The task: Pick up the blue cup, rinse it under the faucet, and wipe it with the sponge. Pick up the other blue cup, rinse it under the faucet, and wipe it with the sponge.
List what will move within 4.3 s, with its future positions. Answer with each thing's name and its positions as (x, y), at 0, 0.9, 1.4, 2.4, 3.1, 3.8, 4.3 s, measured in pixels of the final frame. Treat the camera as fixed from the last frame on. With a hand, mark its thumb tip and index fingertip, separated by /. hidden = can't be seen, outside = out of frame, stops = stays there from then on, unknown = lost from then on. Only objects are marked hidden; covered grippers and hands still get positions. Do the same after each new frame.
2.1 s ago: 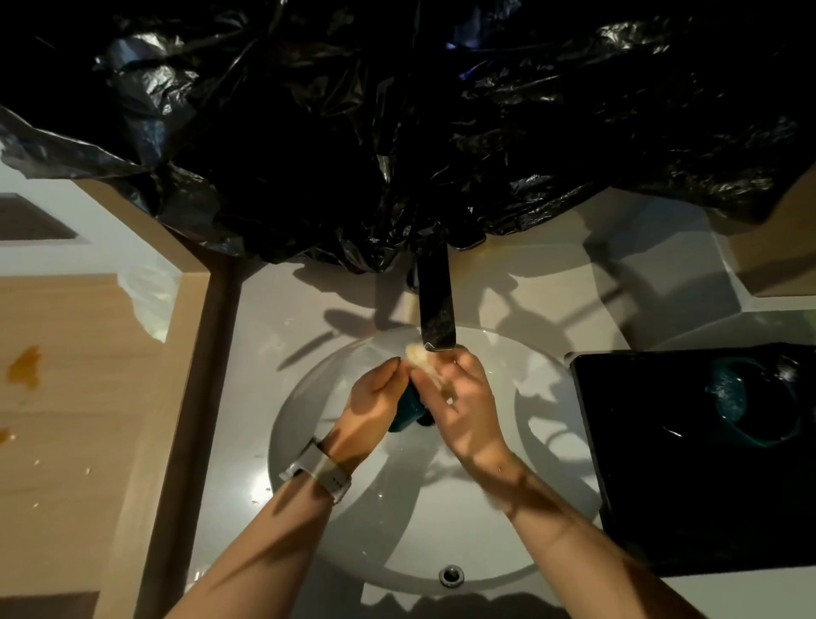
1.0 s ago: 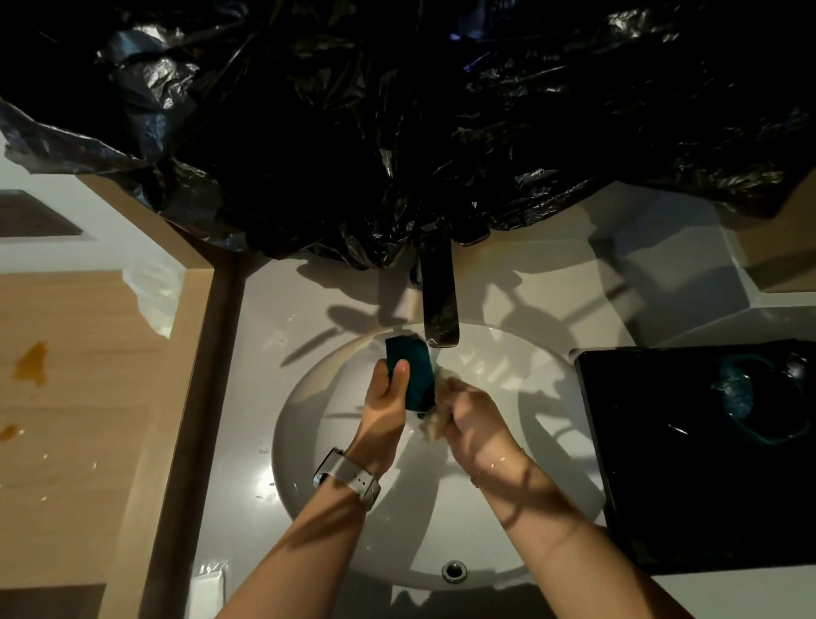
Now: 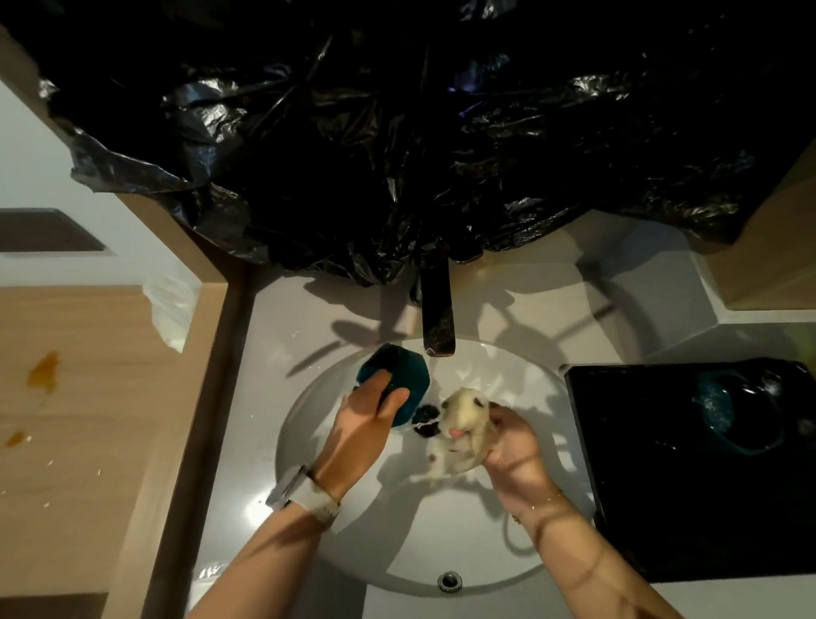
teal faceted ceramic cup: (396, 380) (291, 306) stops
teal faceted ceramic cup: (742, 411) (742, 411) (742, 411) (734, 417) (471, 406) (426, 390) (414, 387)
cream patterned sponge cloth: (462, 428) (450, 412) (539, 426) (724, 503) (599, 428) (506, 414) (504, 423)
left hand: (402, 384)/(400, 386) (308, 333)/(298, 335) (367, 393)/(372, 388) (712, 416)/(673, 393) (454, 422)/(451, 396) (414, 397)/(409, 370) (415, 392)/(406, 348)
right hand: (482, 405)/(458, 411) (443, 391)/(464, 427) (528, 418)/(532, 431) (734, 474)/(727, 468) (602, 394)/(584, 390) (511, 409)/(495, 390) (507, 412)/(494, 411)

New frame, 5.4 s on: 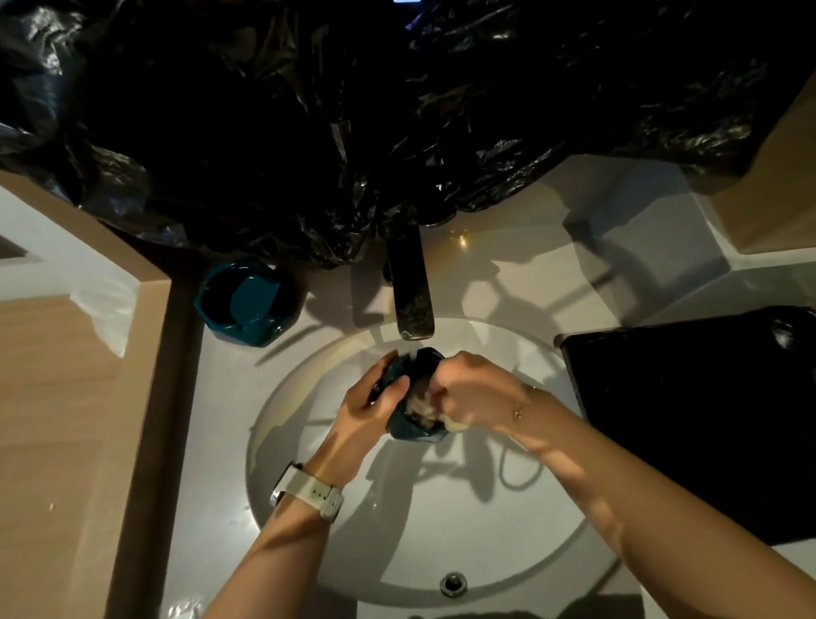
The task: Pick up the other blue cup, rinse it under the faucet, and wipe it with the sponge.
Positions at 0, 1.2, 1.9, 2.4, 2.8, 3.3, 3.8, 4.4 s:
teal faceted ceramic cup: (412, 397) (422, 409) (425, 403) (419, 397) (409, 398) (403, 407) (393, 395) (392, 403)
cream patterned sponge cloth: (425, 403) (418, 394) (424, 407) (408, 400) (468, 365) (438, 397) (430, 398) (427, 403)
left hand: (412, 375)/(402, 351) (405, 380)/(412, 364) (406, 371)/(409, 358) (402, 366)/(405, 353) (388, 371)/(383, 354) (393, 384)/(377, 353) (386, 378)/(363, 349) (388, 392)/(363, 356)
right hand: (437, 395)/(433, 399) (422, 392)/(412, 395) (437, 415)/(433, 432) (412, 395)/(406, 405) (469, 358)/(462, 354) (433, 390)/(438, 344) (416, 393)/(432, 405) (414, 393)/(403, 393)

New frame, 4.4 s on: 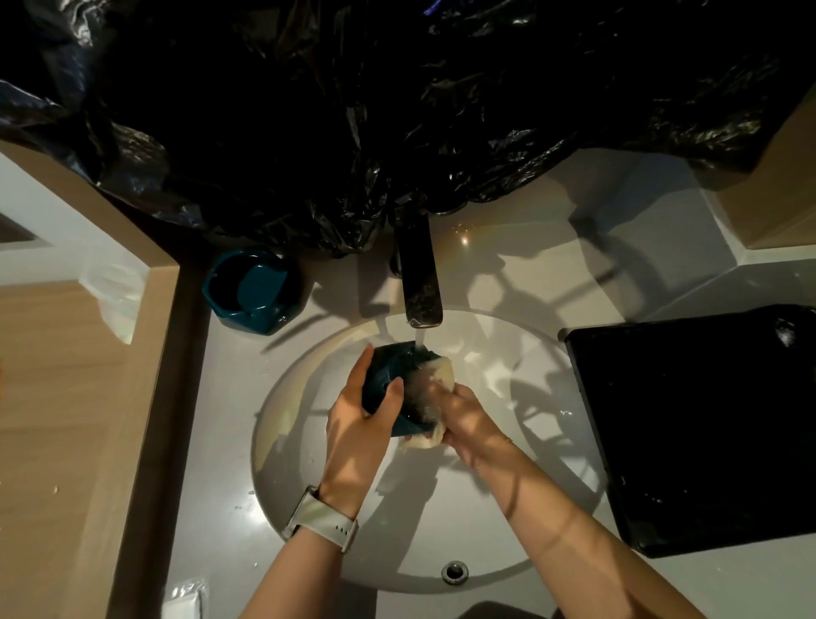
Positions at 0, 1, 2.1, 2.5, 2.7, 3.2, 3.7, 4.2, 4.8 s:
teal faceted ceramic cup: (400, 388) (430, 366) (415, 378) (419, 381) (426, 367) (430, 360) (420, 373) (424, 364) (425, 371)
cream patterned sponge cloth: (431, 393) (454, 379) (446, 373) (446, 353) (471, 346) (460, 374) (456, 364) (462, 375) (461, 340)
left hand: (394, 381)/(369, 346) (425, 338)/(407, 329) (408, 357)/(400, 347) (423, 342)/(412, 342) (423, 327)/(418, 330) (431, 337)/(411, 331) (424, 332)/(417, 333) (418, 332)/(413, 344) (411, 327)/(412, 332)
right hand: (419, 383)/(408, 383) (451, 346)/(436, 362) (440, 364)/(422, 371) (447, 339)/(430, 346) (474, 328)/(454, 327) (457, 346)/(439, 361) (444, 355)/(441, 360) (449, 362)/(430, 377) (461, 326)/(439, 337)

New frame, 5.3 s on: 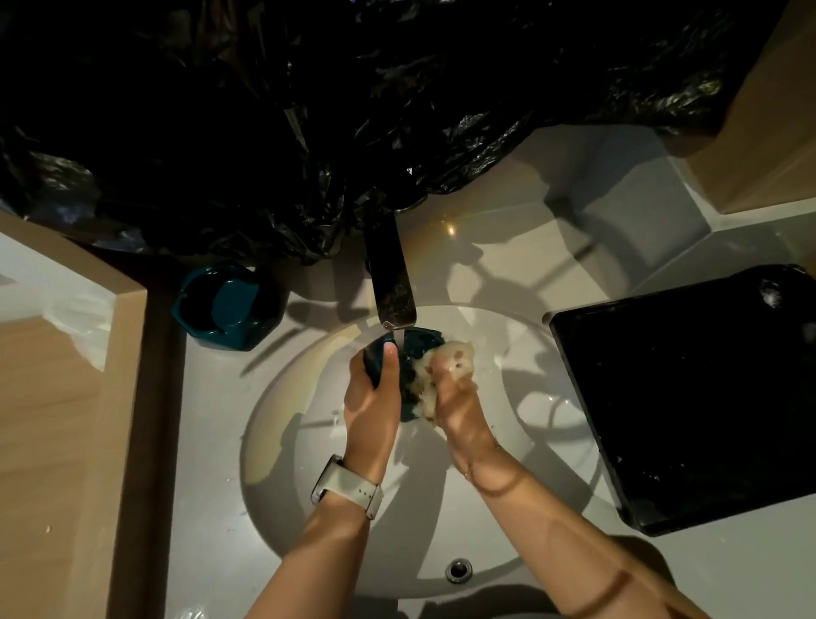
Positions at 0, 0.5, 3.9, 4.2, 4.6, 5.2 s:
cream patterned sponge cloth: (441, 373) (443, 349) (411, 346) (416, 361) (433, 396) (430, 385)
left hand: (390, 341)/(385, 345) (405, 405)/(387, 335) (372, 366)/(391, 359) (374, 361)/(398, 358) (352, 353)/(392, 352) (346, 370)/(392, 365)
right hand: (438, 355)/(417, 364) (430, 340)/(432, 356) (399, 342)/(400, 335) (402, 367)/(403, 360) (425, 375)/(428, 380) (428, 382)/(429, 389)

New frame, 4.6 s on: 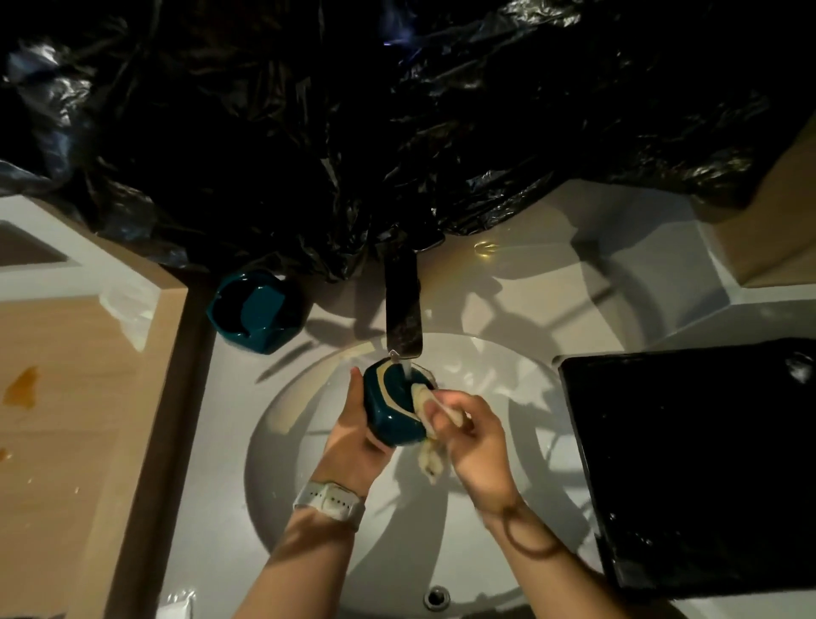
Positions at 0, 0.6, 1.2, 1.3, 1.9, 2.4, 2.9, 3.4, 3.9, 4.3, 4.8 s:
teal faceted ceramic cup: (398, 401) (396, 400) (384, 401) (388, 403) (391, 405) (374, 422) (375, 420) (387, 400) (405, 406) (399, 416) (394, 412)
cream patterned sponge cloth: (432, 424) (431, 412) (429, 402) (445, 405) hidden hidden (419, 390) (419, 387) (422, 379) (420, 406) (404, 403)
left hand: (361, 371)/(400, 374) (354, 386)/(399, 386) (369, 386)/(377, 377) (375, 392)/(380, 377) (374, 380)/(388, 375) (375, 389)/(377, 368) (363, 391)/(374, 389) (366, 365)/(393, 369) (395, 368)/(401, 363) (399, 385)/(399, 368) (380, 366)/(419, 381)
right hand: (427, 403)/(430, 407) (429, 410)/(430, 415) (418, 383)/(422, 402) (425, 386)/(428, 395) (420, 366)/(406, 375) (395, 369)/(380, 375) (429, 362)/(388, 382) (404, 362)/(381, 364) (407, 366)/(398, 374) (398, 366)/(383, 371) (383, 388)/(381, 391)

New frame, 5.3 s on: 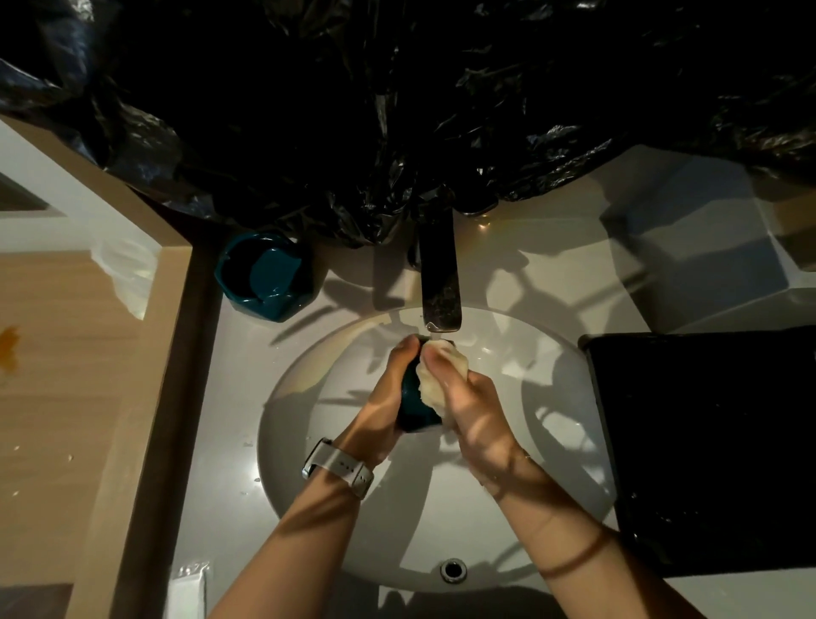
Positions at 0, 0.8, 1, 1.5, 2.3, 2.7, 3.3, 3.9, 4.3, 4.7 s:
teal faceted ceramic cup: (416, 387) (407, 389) (410, 384) (410, 381) (404, 381) (417, 372) (417, 371) (453, 362) (442, 369) (442, 377)
cream patterned sponge cloth: (440, 375) (426, 362) (416, 372) (412, 375) (408, 379) (441, 364) (451, 374) (508, 411) (469, 416) (470, 430)
left hand: (419, 339)/(448, 353) (389, 339)/(423, 345) (392, 338)/(429, 355) (392, 330)/(431, 348) (377, 339)/(416, 349) (418, 340)/(414, 324) (394, 358)/(423, 370) (460, 359)/(436, 335) (447, 399)/(426, 359) (425, 413)/(417, 346)
right hand: (429, 350)/(414, 354) (400, 355)/(398, 359) (391, 358)/(395, 362) (390, 363)/(389, 360) (390, 371)/(390, 368) (418, 327)/(405, 335) (430, 328)/(416, 344) (501, 355)/(475, 385) (461, 329)/(427, 382) (466, 364)/(441, 361)

